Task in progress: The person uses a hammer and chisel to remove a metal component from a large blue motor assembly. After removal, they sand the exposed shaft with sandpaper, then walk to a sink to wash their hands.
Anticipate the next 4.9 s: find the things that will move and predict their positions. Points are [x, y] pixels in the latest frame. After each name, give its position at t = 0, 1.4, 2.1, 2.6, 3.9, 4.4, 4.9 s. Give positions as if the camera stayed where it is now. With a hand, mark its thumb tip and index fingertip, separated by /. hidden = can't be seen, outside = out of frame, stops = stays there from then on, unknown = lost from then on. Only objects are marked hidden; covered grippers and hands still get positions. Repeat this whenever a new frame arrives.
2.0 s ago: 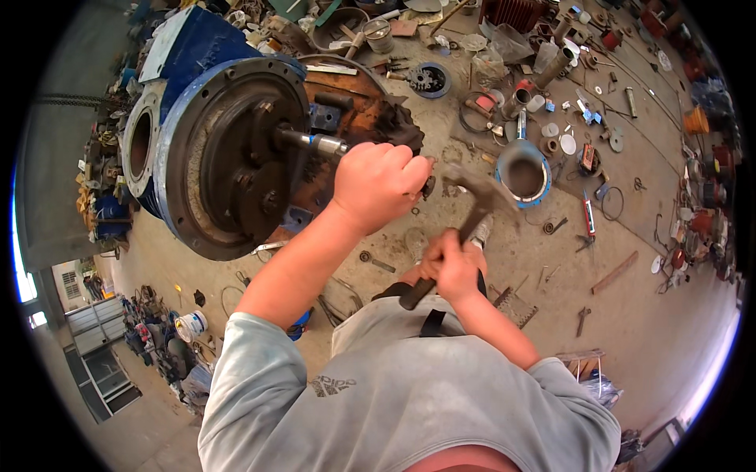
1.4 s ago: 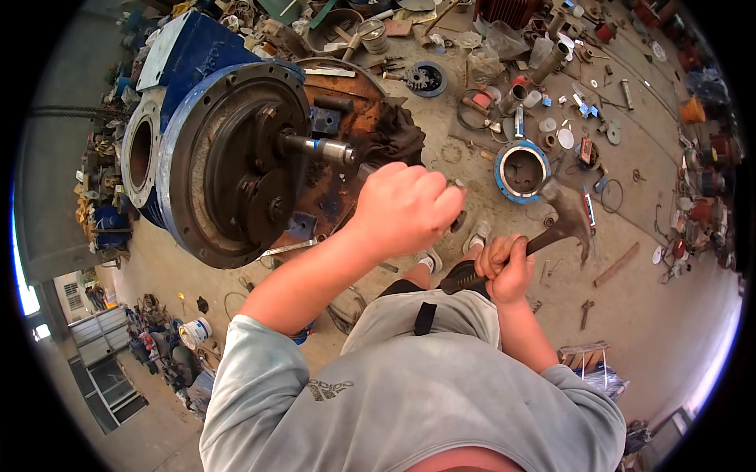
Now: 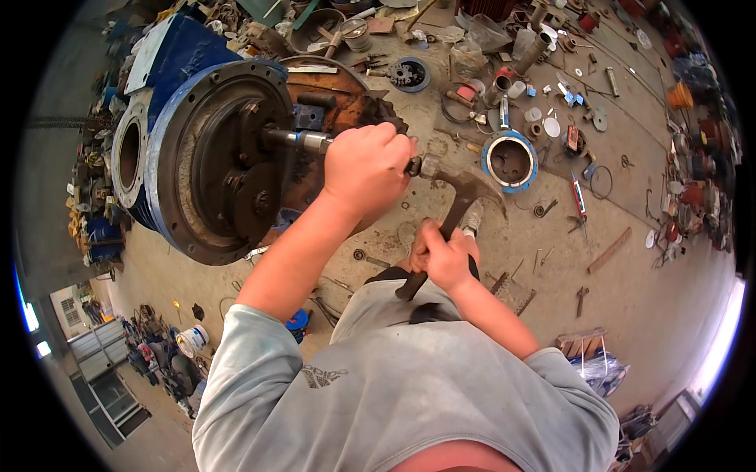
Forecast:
claw hammer: [450, 223] [449, 222] [482, 226] [468, 213] [492, 218] [464, 203] [517, 213]
steel chisel: [411, 165] [412, 162] [413, 158] [410, 154] [415, 151] stops
left hand: [411, 145]/[393, 159] [413, 148]/[397, 157] [413, 144]/[398, 152] [409, 141]/[395, 146] stops
right hand: [424, 227]/[418, 244] [437, 222]/[426, 243] [461, 212]/[449, 237] [451, 215]/[442, 241] [472, 203]/[459, 229] [450, 204]/[442, 232] [493, 200]/[480, 232]

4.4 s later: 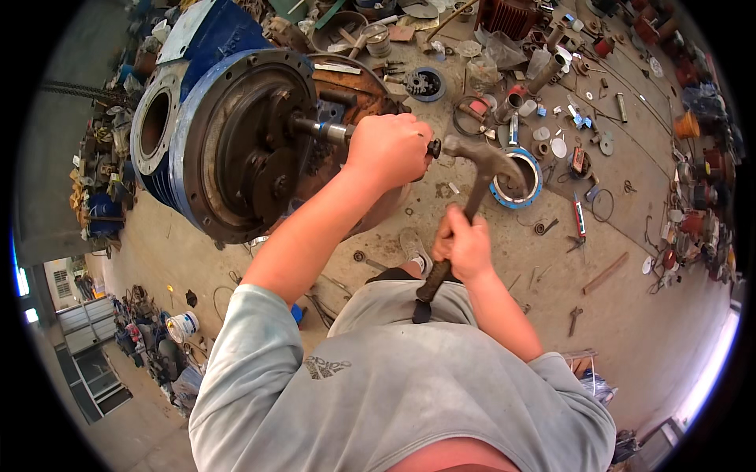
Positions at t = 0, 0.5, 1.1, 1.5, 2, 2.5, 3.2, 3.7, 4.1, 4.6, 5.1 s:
claw hammer: [472, 205] [522, 218] [475, 199] [499, 208] [508, 215] [533, 221] [482, 236] [496, 216] [504, 222] [453, 208] [521, 214]
steel chisel: [431, 147] [431, 147] [430, 148] [430, 145] [432, 145] [476, 175] [429, 157] [433, 147] [432, 145] [427, 145] [426, 147]
left hand: [421, 152]/[419, 144] [421, 154]/[418, 144] [419, 155]/[411, 145] [415, 156]/[405, 148] [418, 155]/[409, 145] [462, 184]/[456, 162] [428, 148]/[414, 152] [433, 136]/[416, 142] [431, 134]/[418, 140] [426, 136]/[415, 139] [424, 140]/[415, 143]
right hand: [459, 205]/[450, 231] [500, 204]/[486, 233] [465, 195]/[453, 222] [487, 198]/[475, 231] [495, 199]/[477, 224] [525, 208]/[512, 236] [465, 234]/[464, 247] [480, 208]/[472, 232] [487, 205]/[477, 229] [436, 206]/[431, 230] [512, 202]/[498, 227]

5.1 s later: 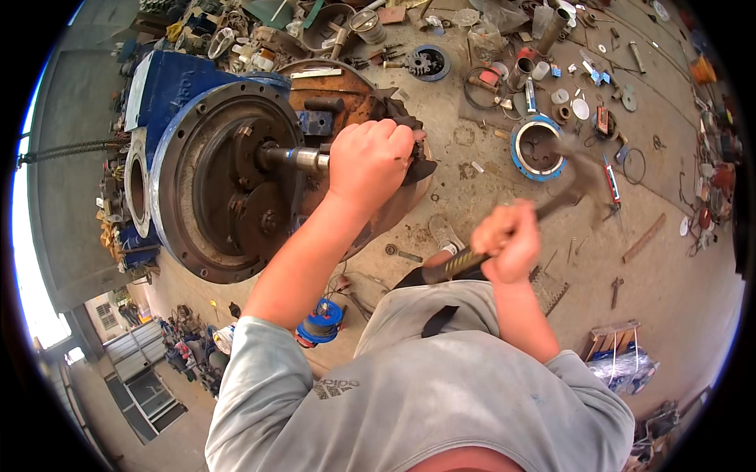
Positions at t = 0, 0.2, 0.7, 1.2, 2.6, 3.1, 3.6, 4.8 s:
claw hammer: [537, 214] [454, 213] [470, 214] [552, 213] [545, 201] [494, 215] [570, 225] [599, 220]
right hand: [526, 200]/[511, 232] [436, 211]/[425, 240] [454, 212]/[445, 245] [548, 200]/[528, 223] [533, 191]/[526, 222] [474, 214]/[468, 246] [585, 201]/[552, 222] [608, 195]/[596, 218]

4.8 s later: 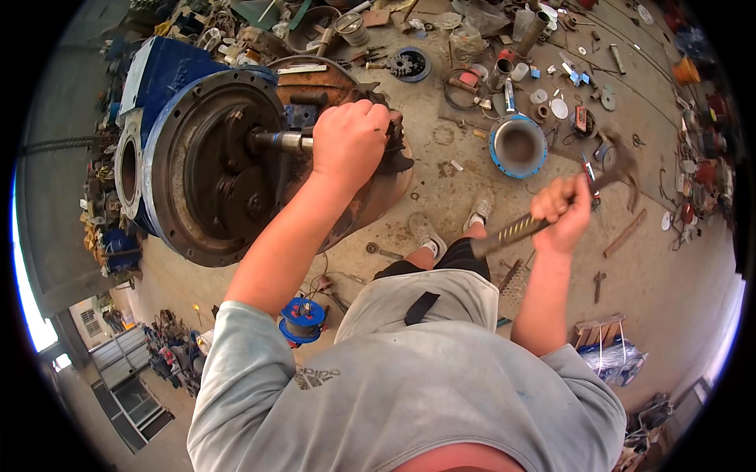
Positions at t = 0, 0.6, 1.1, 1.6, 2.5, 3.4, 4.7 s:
claw hammer: [573, 198] [560, 182] [492, 187] [437, 198] [520, 183] [574, 191] [538, 184]
steel chisel: [391, 130] [392, 128] [394, 133] [388, 127] [395, 127] [389, 129] [423, 175]
left hand: [384, 125]/[377, 126] [387, 124]/[379, 125] [389, 124]/[379, 127] [386, 118]/[374, 124] [385, 128]/[380, 122] [378, 127]/[371, 125] [420, 164]/[406, 165]
right hand: [581, 175]/[571, 197] [554, 167]/[545, 194] [475, 179]/[477, 211] [436, 189]/[440, 216] [505, 175]/[506, 205] [577, 164]/[565, 193] [525, 174]/[522, 199]

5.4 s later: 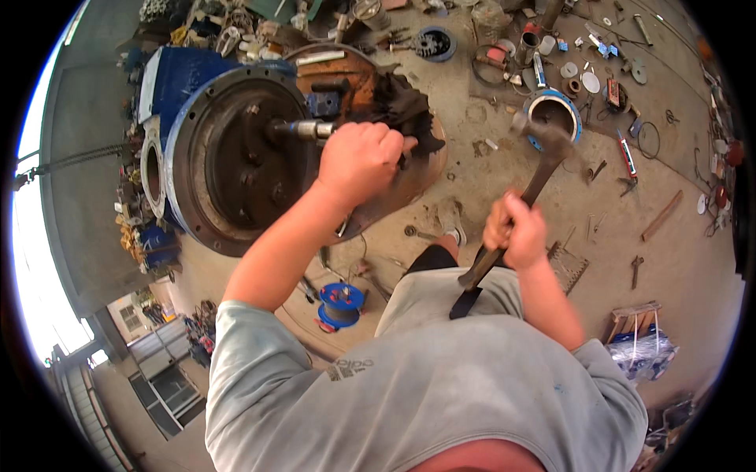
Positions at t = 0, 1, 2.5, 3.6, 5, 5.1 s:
claw hammer: [528, 197] [538, 242] [515, 232] [513, 239] [437, 220] [448, 223]
left hand: [408, 144]/[387, 152] [399, 152]/[391, 151] [404, 150]/[383, 155] [398, 150]/[375, 154] [383, 156]/[386, 145] [382, 157]/[385, 144]
right hand: [507, 194]/[509, 218] [531, 232]/[516, 256] [500, 226]/[495, 249] [509, 230]/[479, 245] [414, 218]/[415, 239] [433, 216]/[432, 239]

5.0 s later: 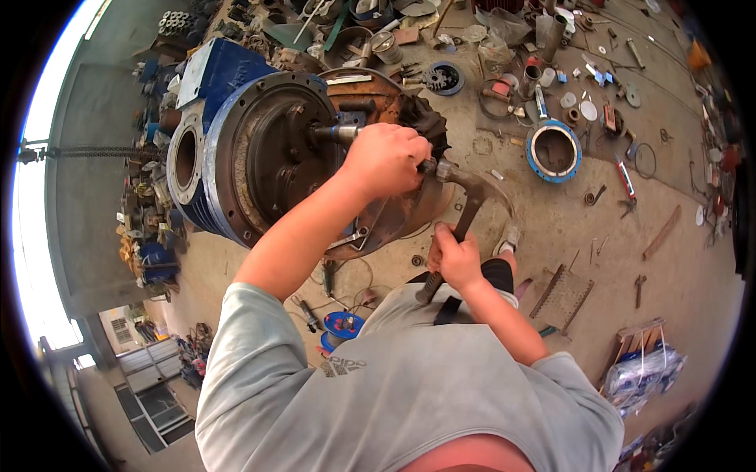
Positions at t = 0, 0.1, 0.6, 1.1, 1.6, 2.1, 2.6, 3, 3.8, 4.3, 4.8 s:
claw hammer: [461, 229] [470, 232] [531, 240] [546, 248] [484, 232] [457, 229] [532, 239] [532, 232] [483, 197] [502, 179] [521, 190]
steel chisel: [425, 166] [424, 170] [421, 169] [423, 165] [425, 161] [423, 162] [457, 144] [439, 130] [434, 121] stops
left hand: [414, 168]/[418, 156] [412, 169]/[416, 156] [410, 171]/[414, 159] [412, 166]/[415, 157] [418, 159]/[415, 153] [420, 161]/[414, 154] [448, 150]/[447, 140] [440, 121]/[430, 126] [426, 124]/[428, 112] [435, 116]/[421, 122] [421, 126]/[424, 117]
right hand: [439, 227]/[440, 248] [456, 225]/[455, 248] [518, 225]/[501, 257] [539, 226]/[523, 244] [466, 226]/[458, 239] [437, 225]/[442, 249] [515, 228]/[515, 256] [514, 224]/[516, 253] [464, 193]/[470, 221] [485, 175]/[493, 210] [496, 179]/[503, 212]

